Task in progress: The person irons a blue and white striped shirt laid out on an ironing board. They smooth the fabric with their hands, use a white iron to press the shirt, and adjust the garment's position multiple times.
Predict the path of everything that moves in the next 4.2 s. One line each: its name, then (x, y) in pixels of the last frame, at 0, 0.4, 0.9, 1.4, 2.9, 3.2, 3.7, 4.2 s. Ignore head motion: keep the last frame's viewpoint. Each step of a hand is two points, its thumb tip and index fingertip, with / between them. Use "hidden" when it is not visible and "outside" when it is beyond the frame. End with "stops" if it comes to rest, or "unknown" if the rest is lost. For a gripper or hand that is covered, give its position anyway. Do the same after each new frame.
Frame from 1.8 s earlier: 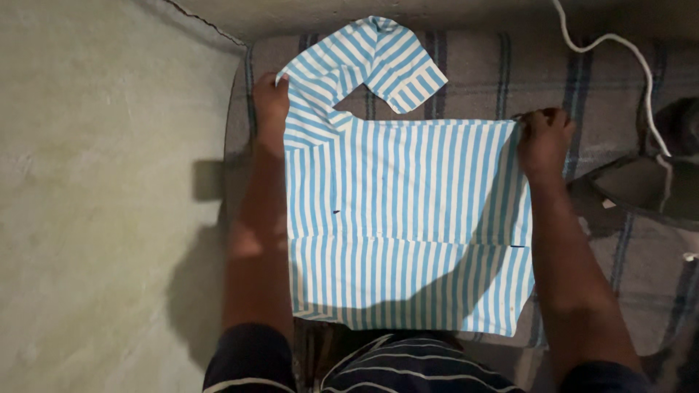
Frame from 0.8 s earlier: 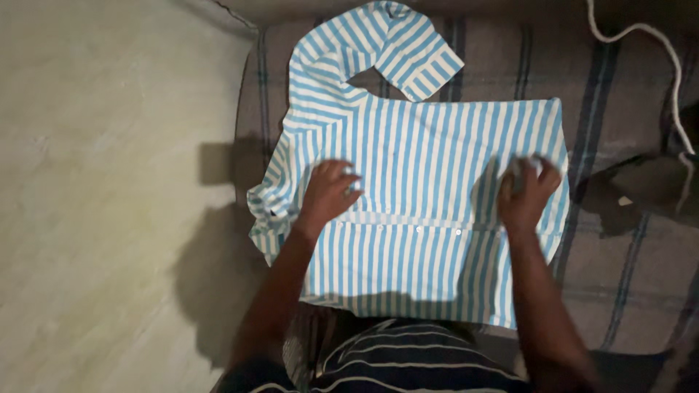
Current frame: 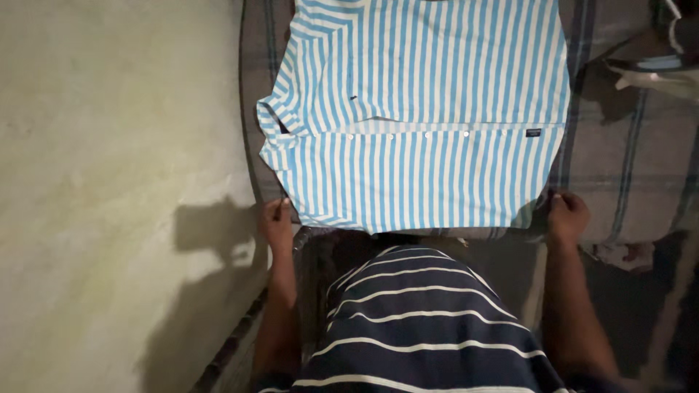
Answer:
blue and white striped shirt: (421, 109) (419, 118) (417, 113) (419, 112) (423, 107) (426, 106) (415, 95) (417, 90)
left hand: (286, 203)/(283, 203) (311, 157)/(312, 151) (328, 146)/(327, 137) (325, 145)/(323, 136) (315, 135)/(319, 136) (317, 135)/(321, 135) (321, 69)/(313, 67) (303, 16)/(293, 14)
right hand: (557, 194)/(552, 191) (542, 156)/(540, 149) (532, 143)/(532, 135) (524, 143)/(524, 136) (554, 124)/(553, 120) (556, 130)/(556, 124) (547, 72)/(550, 62) (504, 12)/outside

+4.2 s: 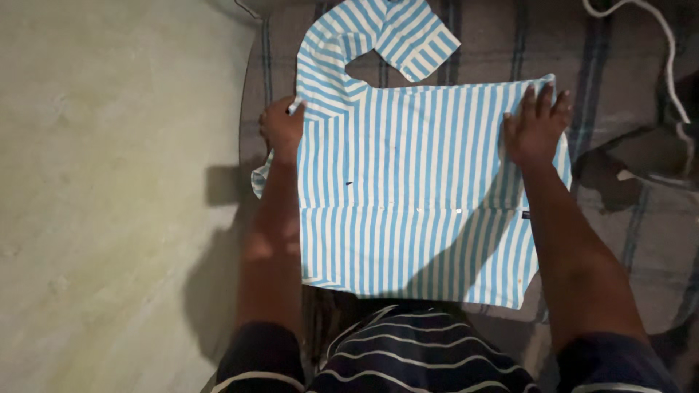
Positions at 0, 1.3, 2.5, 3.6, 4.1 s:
blue and white striped shirt: (415, 183) (412, 197) (410, 199) (412, 192) (415, 183)
left hand: (304, 105)/(295, 99) (262, 172)/(257, 172) (291, 214)/(292, 214) (348, 157)/(316, 123) (374, 133)/(363, 101)
right hand: (507, 116)/(531, 88) (434, 202)/(448, 175) (457, 220)/(458, 213) (499, 194)/(545, 174) (487, 116)/(513, 85)

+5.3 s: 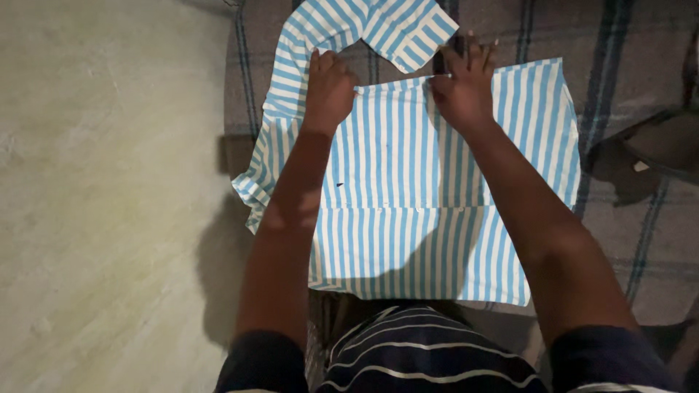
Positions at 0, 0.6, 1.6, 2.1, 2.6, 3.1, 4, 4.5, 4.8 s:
blue and white striped shirt: (406, 182) (405, 184) (409, 181) (422, 186) (420, 167) (420, 167) (412, 165) (407, 163) (413, 164)
left hand: (351, 89)/(353, 84) (357, 96)/(357, 94) (403, 150)/(402, 116) (394, 220)/(347, 185) (431, 248)/(422, 222) (512, 150)/(510, 137) (575, 48)/(574, 47) (562, 46)/(562, 44) (579, 43)/(578, 37)
right hand: (434, 88)/(436, 91) (434, 89)/(433, 80) (425, 116)/(438, 81) (507, 213)/(554, 195) (507, 282)/(529, 267) (524, 224)/(552, 201) (547, 211)/(564, 183) stops

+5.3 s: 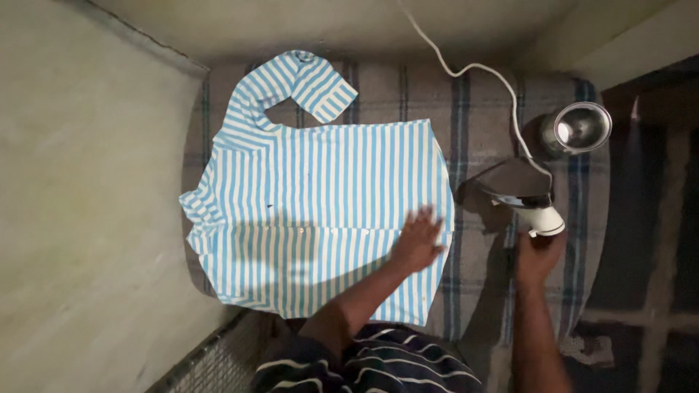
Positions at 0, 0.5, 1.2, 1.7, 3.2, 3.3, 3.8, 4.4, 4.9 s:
white electric iron: (531, 207) (531, 207) (531, 207) (531, 207) (531, 207) (531, 207) (531, 207) (534, 189) (498, 169)
left hand: (446, 247)/(442, 215) (362, 235)/(350, 218) (403, 233)/(405, 224) (379, 240)/(384, 235) (249, 236)/(258, 228) (258, 237)/(266, 228) (327, 241)/(331, 235) (343, 252)/(346, 247) (332, 252)/(332, 246)
right hand: (525, 229)/(548, 216) (521, 209)/(530, 201) (556, 132)/(543, 126) (621, 116)/(630, 102) (382, 206)/(405, 187) (380, 210)/(412, 182) (400, 231)/(430, 198) (525, 188)/(536, 178) (508, 166)/(511, 168)

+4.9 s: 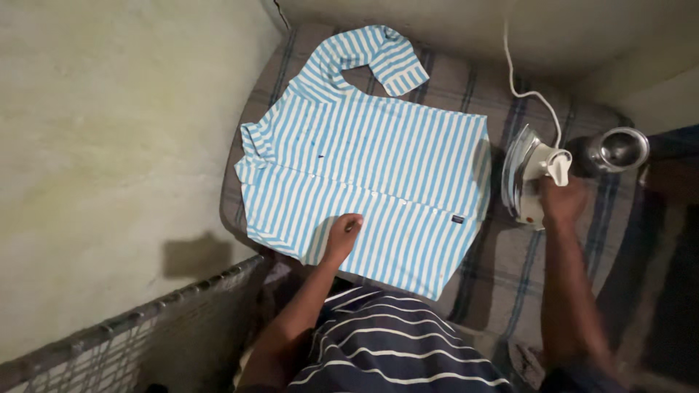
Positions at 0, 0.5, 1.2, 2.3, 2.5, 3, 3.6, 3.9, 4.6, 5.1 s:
white electric iron: (535, 178) (422, 180) (385, 155) (399, 155) (398, 165) (406, 160) (418, 161) (419, 170) (426, 163) (432, 169)
left hand: (362, 221)/(361, 217) (344, 190)/(332, 150) (343, 196)/(326, 148) stops
right hand: (546, 177)/(547, 180) (432, 174)/(431, 177) (395, 142)/(397, 156) (405, 141)/(413, 151) (403, 152)/(412, 163) (412, 144)/(419, 158) (424, 148)/(431, 160) (425, 155)/(434, 167) (431, 148)/(439, 161) (439, 156)/(447, 168)

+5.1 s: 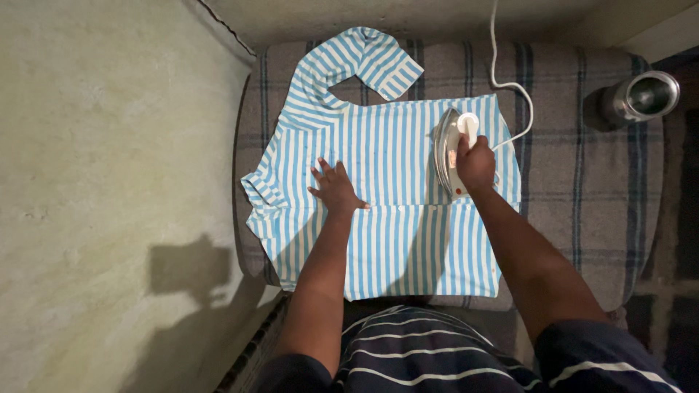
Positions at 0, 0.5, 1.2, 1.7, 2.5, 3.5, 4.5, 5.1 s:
white electric iron: (461, 154) (467, 152) (484, 139) (494, 136) (508, 140) (548, 163) (424, 185) (457, 187)
left hand: (369, 207)/(335, 162) (368, 205)/(335, 159) (369, 206)/(334, 162) (369, 206)/(334, 162) (367, 207)/(334, 162) (368, 210)/(338, 165) (362, 208)/(344, 175) (362, 209)/(342, 176)
right hand: (462, 136)/(472, 146) (469, 135)/(480, 146) (485, 121)/(498, 129) (497, 116)/(505, 124) (511, 124)/(527, 131) (547, 157)/(562, 143) (426, 190)/(424, 178) (460, 193)/(459, 178)

